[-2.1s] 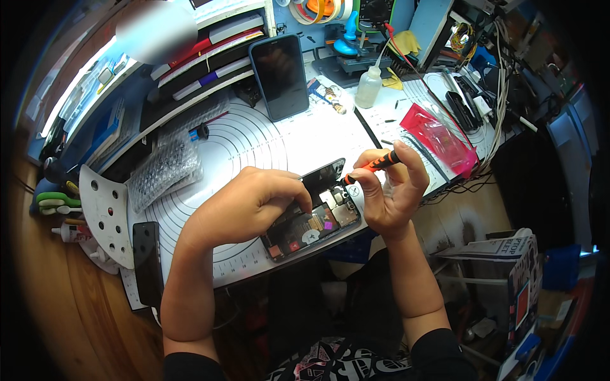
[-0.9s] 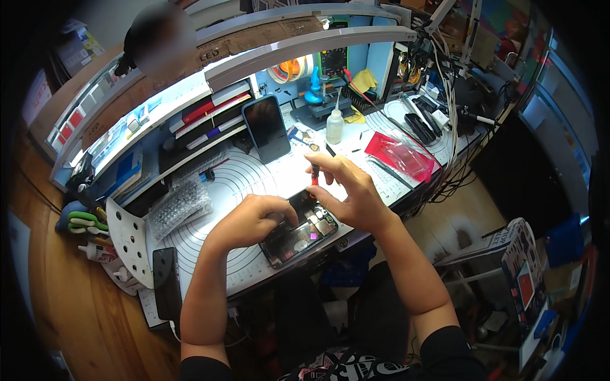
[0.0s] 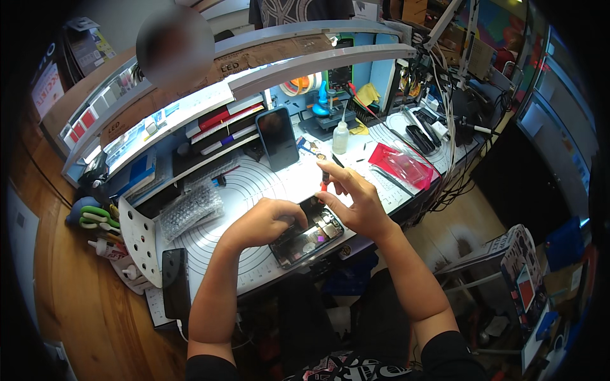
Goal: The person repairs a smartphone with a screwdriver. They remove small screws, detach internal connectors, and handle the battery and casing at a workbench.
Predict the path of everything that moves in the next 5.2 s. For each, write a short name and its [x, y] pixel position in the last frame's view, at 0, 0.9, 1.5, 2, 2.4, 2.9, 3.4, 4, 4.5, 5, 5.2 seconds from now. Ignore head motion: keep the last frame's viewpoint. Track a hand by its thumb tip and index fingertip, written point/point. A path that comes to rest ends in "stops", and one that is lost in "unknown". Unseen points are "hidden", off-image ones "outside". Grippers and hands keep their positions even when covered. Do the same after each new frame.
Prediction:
orange and black screwdriver: [324, 183] [325, 185] [325, 188] [325, 187] [353, 185] [371, 177] [368, 181] [353, 213] [351, 215] stops
left hand: [290, 225]/[303, 225] [286, 226]/[303, 225] [289, 226]/[305, 227] [291, 225]/[305, 225] [291, 226]/[303, 227] [294, 231]/[302, 229] [297, 235]/[303, 229] [303, 239]/[304, 230] stops
right hand: [322, 194]/[320, 163] [325, 195]/[321, 166] [325, 199]/[322, 168] [324, 197]/[322, 167] [350, 190]/[375, 155] [370, 180]/[383, 165] [366, 186]/[383, 164] [357, 215]/[383, 188] [353, 218]/[379, 192] stops

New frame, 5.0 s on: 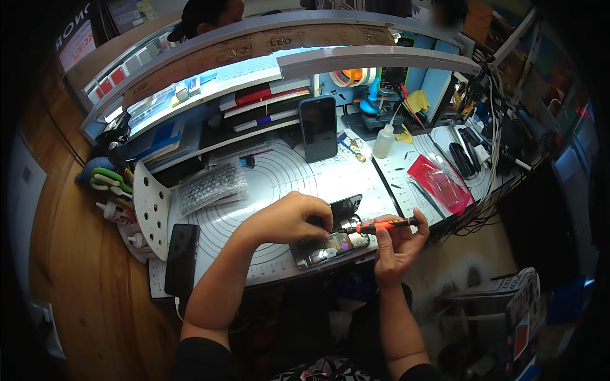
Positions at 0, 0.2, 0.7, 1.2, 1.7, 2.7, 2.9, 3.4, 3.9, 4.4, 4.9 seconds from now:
orange and black screwdriver: [379, 226] [378, 226] [380, 226] [379, 229] [374, 230] [382, 209] [378, 209] [371, 208] [352, 205] [353, 200] [352, 197]
left hand: [327, 240]/[327, 231] [326, 241]/[326, 232] [325, 241]/[325, 230] [324, 241]/[325, 229] [324, 241]/[324, 231] [317, 230]/[332, 226] [317, 230]/[332, 226] [318, 227]/[332, 227] stops
right hand: [379, 230]/[413, 209] [379, 231]/[413, 208] [379, 231]/[412, 210] [376, 234]/[410, 213] [372, 236]/[407, 217] [377, 215]/[410, 185] [373, 214]/[403, 187] [366, 215]/[384, 187] [353, 211]/[351, 182] [348, 210]/[347, 177] [350, 210]/[350, 172]

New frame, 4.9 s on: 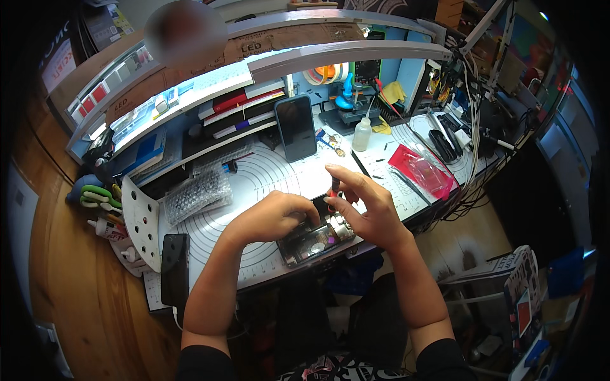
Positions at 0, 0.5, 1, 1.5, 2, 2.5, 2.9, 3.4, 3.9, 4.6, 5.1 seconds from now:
orange and black screwdriver: [333, 191] [333, 198] [337, 199] [384, 198] [362, 271] [359, 274] [359, 275] [357, 276] [408, 223] [393, 176] [391, 175]
left hand: [301, 222]/[315, 222] [301, 222]/[316, 222] [299, 222]/[314, 223] [298, 223]/[317, 221] [293, 224]/[335, 214] [289, 220]/[303, 193] [286, 223]/[290, 210] [284, 228]/[285, 218] [286, 229]/[289, 220] [291, 233]/[293, 222] [291, 233]/[293, 222]
right hand: [332, 204]/[328, 167] [331, 205]/[326, 171] [331, 206]/[327, 171] [366, 201]/[367, 185] [348, 263]/[348, 234] [346, 265]/[350, 229] [345, 265]/[350, 228] [347, 270]/[349, 230] [395, 220]/[398, 200] [391, 178]/[392, 169] [390, 179]/[391, 170]

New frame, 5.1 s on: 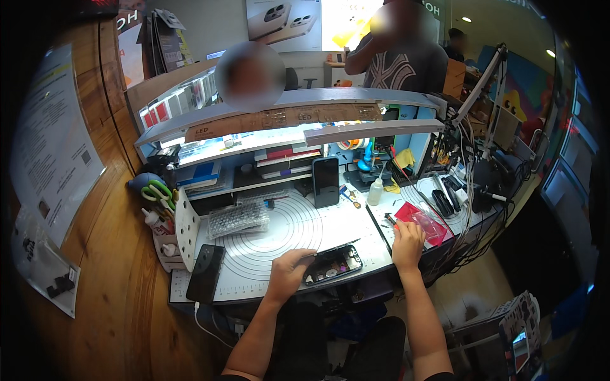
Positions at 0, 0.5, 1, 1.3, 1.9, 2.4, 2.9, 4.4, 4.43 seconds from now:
left hand: [311, 261]/[314, 252] [309, 260]/[313, 252] [304, 257]/[309, 246] [302, 256]/[306, 244] [300, 253]/[302, 236] [305, 251]/[311, 238] [304, 250]/[309, 236] [308, 260]/[311, 239] [308, 260]/[311, 239]
right hand: [396, 230]/[397, 222] [395, 230]/[397, 224] [395, 230]/[396, 223] [396, 227]/[397, 220] [377, 249]/[371, 242] [379, 245]/[371, 233] [345, 266]/[337, 259] [333, 266]/[328, 257] [334, 266]/[328, 257]

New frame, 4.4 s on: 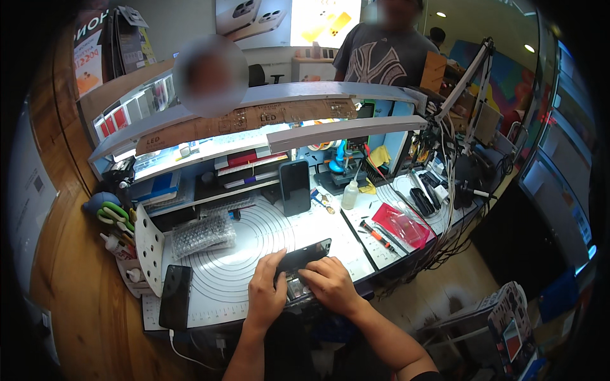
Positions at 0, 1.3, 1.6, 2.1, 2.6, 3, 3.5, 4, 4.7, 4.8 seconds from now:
right hand: [310, 280]/[302, 271] [310, 285]/[301, 273] [311, 288]/[300, 275] [310, 289]/[300, 276] [309, 288]/[300, 275] [314, 289]/[307, 274] [313, 291]/[302, 277] [304, 291]/[298, 278] [319, 276]/[314, 262] [345, 263]/[351, 243]

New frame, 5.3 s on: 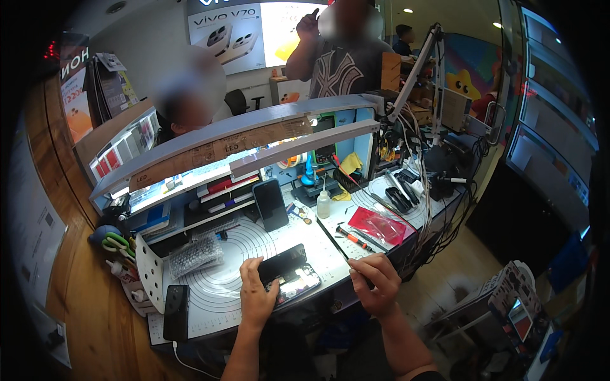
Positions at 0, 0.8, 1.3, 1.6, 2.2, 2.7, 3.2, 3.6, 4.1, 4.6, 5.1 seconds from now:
orange and black screwdriver: [355, 239] [355, 239] [355, 239] [355, 239] [355, 239] [362, 240] [363, 241] [365, 235] [334, 255] [332, 256] [340, 251]
right hand: [353, 271]/[351, 263] [364, 290]/[363, 267] [403, 260]/[395, 251] [399, 261]/[407, 250] [384, 253]/[386, 249] [379, 252]/[379, 249] [374, 249]/[377, 244] [367, 237]/[372, 235] [339, 247]/[330, 240] [333, 250]/[327, 244] [340, 249]/[337, 241]

